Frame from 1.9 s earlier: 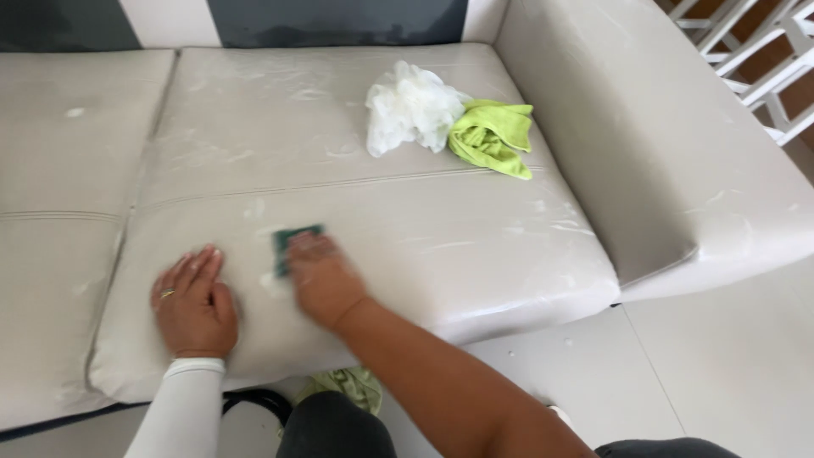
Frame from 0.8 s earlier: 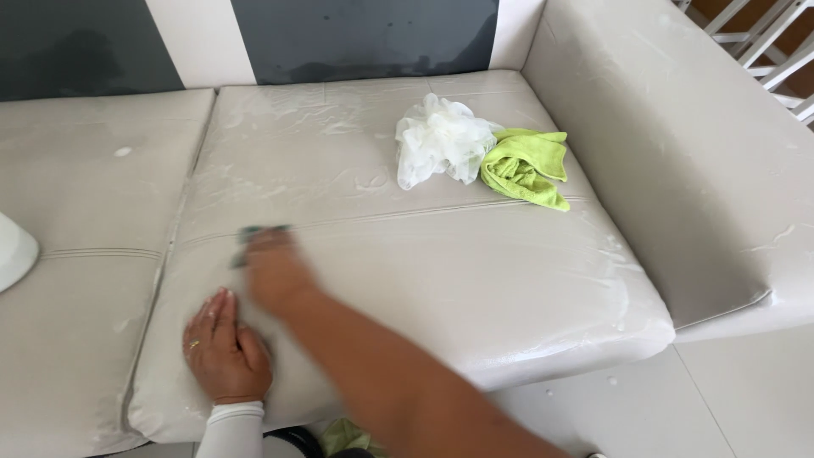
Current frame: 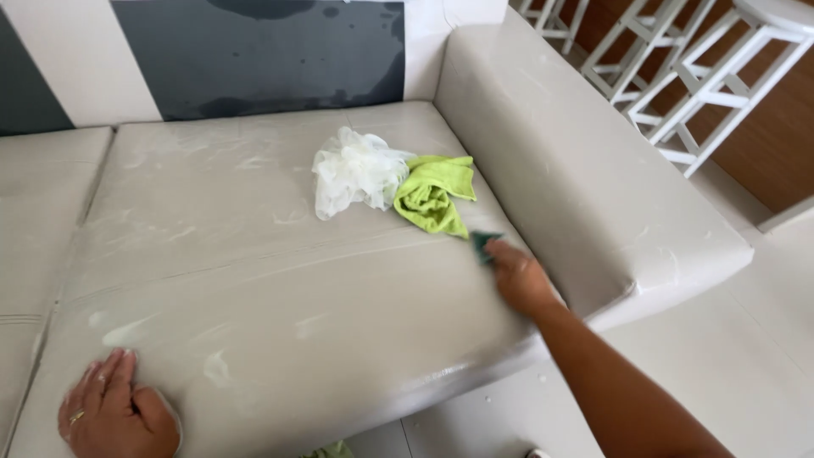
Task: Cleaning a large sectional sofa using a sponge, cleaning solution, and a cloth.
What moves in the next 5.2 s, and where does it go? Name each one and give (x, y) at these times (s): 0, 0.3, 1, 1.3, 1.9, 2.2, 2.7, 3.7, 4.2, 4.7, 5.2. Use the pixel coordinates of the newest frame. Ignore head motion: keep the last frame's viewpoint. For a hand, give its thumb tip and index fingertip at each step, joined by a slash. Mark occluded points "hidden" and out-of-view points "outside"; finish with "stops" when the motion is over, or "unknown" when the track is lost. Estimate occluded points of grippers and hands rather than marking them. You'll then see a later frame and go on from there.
dark green scouring sponge: (487, 246) (289, 275) (283, 341) (440, 263) (459, 273) (458, 271) (430, 235) (374, 336) (366, 319) (258, 308) (408, 218)
white mesh bath pouf: (359, 173) (359, 173) (359, 173) (359, 173) (95, 113) outside outside stops
left hand: (127, 401)/(132, 372) (125, 401)/(131, 374) (132, 376)/(134, 363) (315, 218)/(324, 167) (41, 134)/(28, 117) outside (115, 389)/(88, 364) (121, 413)/(105, 390) (107, 421)/(96, 398) (174, 365)/(139, 345) (269, 343)/(227, 333)
right hand: (495, 257)/(486, 245) (298, 292)/(295, 272) (312, 358)/(297, 336) (448, 293)/(440, 275) (463, 298)/(455, 282) (461, 292)/(453, 275) (413, 253)/(414, 243) (388, 363)/(370, 334) (389, 351)/(372, 319) (277, 319)/(257, 312) (424, 226)/(407, 217)

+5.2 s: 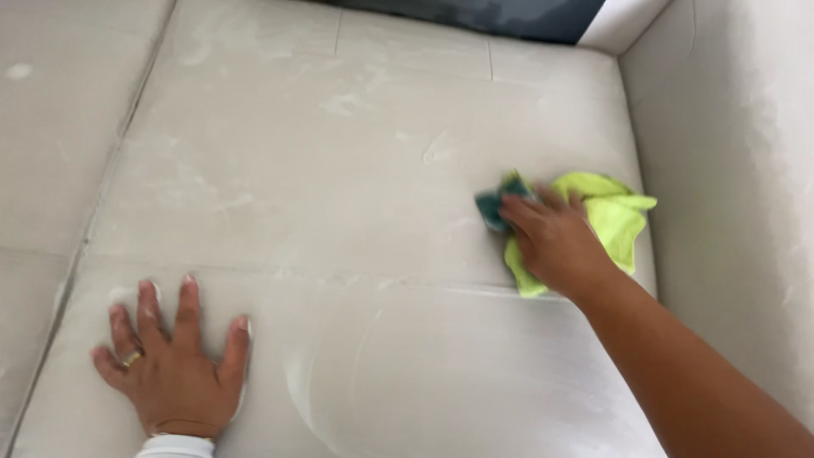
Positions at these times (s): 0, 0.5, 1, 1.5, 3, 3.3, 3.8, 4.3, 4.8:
dark green scouring sponge: (504, 206) (600, 167) (500, 197) (162, 166) (509, 75) (177, 103) (174, 175) (111, 217) (109, 189)
lime green cloth: (588, 229) (699, 248) (707, 188) stops
left hand: (236, 322)/(182, 283) (239, 303)/(180, 269) (267, 322)/(210, 279) (293, 337)/(241, 284) (67, 255)/(49, 200) (73, 250)/(56, 198) (59, 246)/(46, 194) (39, 254)/(24, 199) (41, 257)/(22, 204)
right hand: (523, 231)/(502, 202) (604, 201)/(599, 178) (500, 231)/(487, 201) (247, 180)/(233, 143) (503, 100)/(507, 83) (251, 119)/(232, 85) (213, 165)/(180, 146) (164, 213)/(137, 208) (160, 182)/(137, 180)

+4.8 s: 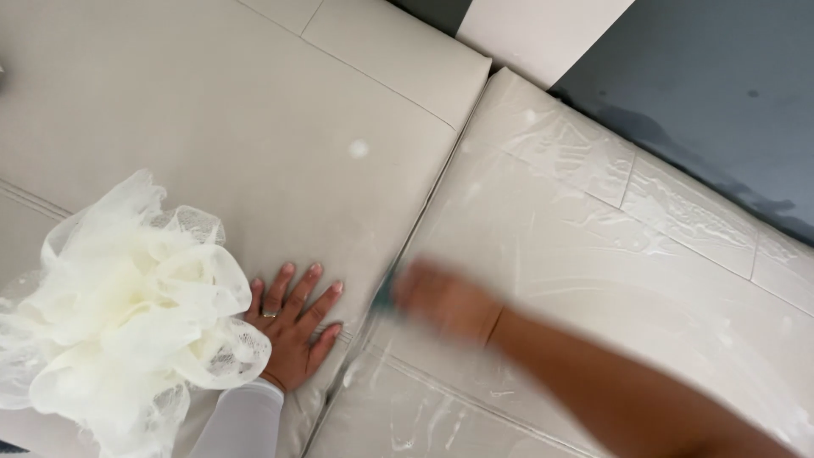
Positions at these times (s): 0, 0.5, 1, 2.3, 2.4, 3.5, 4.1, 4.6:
dark green scouring sponge: (388, 290) (424, 310) (744, 260) (590, 287) (780, 363) (458, 344) (471, 336) (538, 328)
left hand: (336, 326)/(339, 284) (333, 325)/(334, 283) (339, 317)/(336, 275) (338, 327)/(333, 282) (341, 322)/(338, 277) (475, 370)/(477, 325) (473, 354)/(483, 316) (524, 353)/(525, 312)
right hand: (422, 302)/(406, 290) (470, 288)/(450, 261) (731, 284)/(740, 265) (588, 316)/(592, 294) (745, 373)/(761, 360) outside outside outside

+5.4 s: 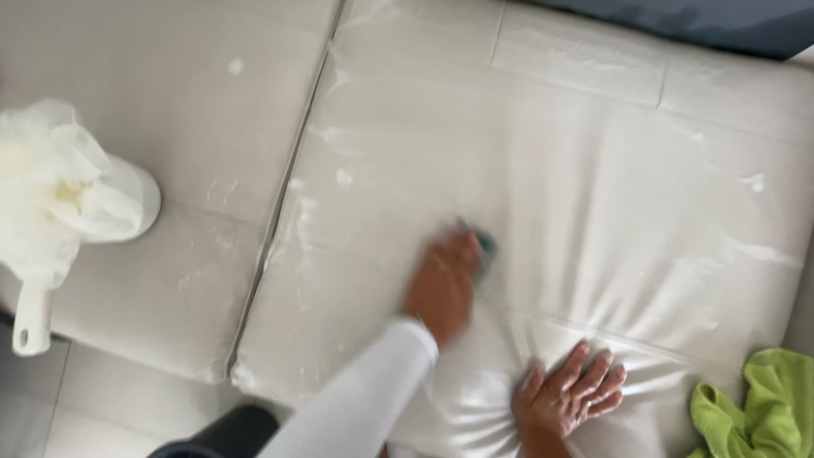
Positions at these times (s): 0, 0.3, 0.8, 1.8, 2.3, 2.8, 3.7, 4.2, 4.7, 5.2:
dark green scouring sponge: (474, 249) (344, 175) (331, 209) (328, 240) (290, 234) (314, 201) (315, 178) (393, 155) (458, 163) (482, 179)
left hand: (413, 235)/(409, 196) (377, 214)/(370, 180) (353, 258)/(341, 223) (339, 277)/(331, 243) (335, 261)/(317, 229) (355, 235)/(339, 203) (362, 204)/(345, 175) (411, 204)/(397, 174) (423, 187)/(414, 151) (451, 194)/(448, 164)
right hand: (538, 356)/(588, 340) (536, 357)/(589, 338) (570, 345)/(620, 323) (569, 335)/(618, 306) (570, 333)/(621, 301) (578, 332)/(630, 301) (577, 328)/(630, 298) (583, 329)/(635, 299) (588, 336)/(641, 306) (581, 339)/(635, 308)

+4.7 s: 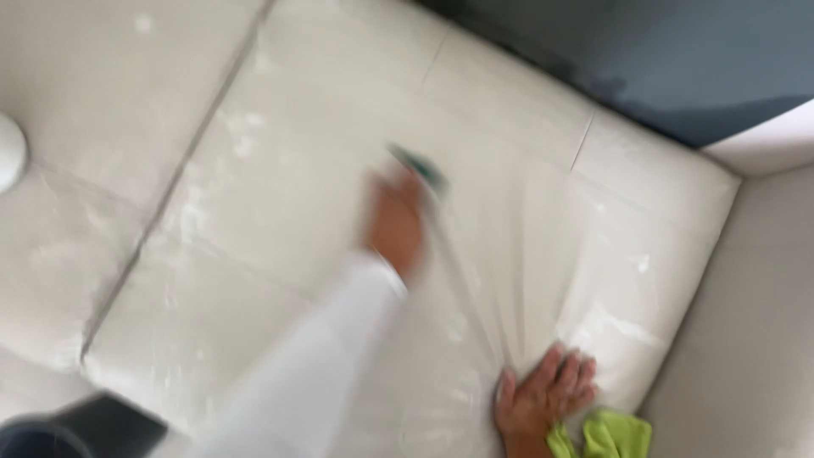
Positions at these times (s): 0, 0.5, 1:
dark green scouring sponge: (417, 174) (437, 196) (450, 241)
left hand: (376, 190)/(374, 151) (403, 204)/(406, 173) (395, 215)/(402, 180)

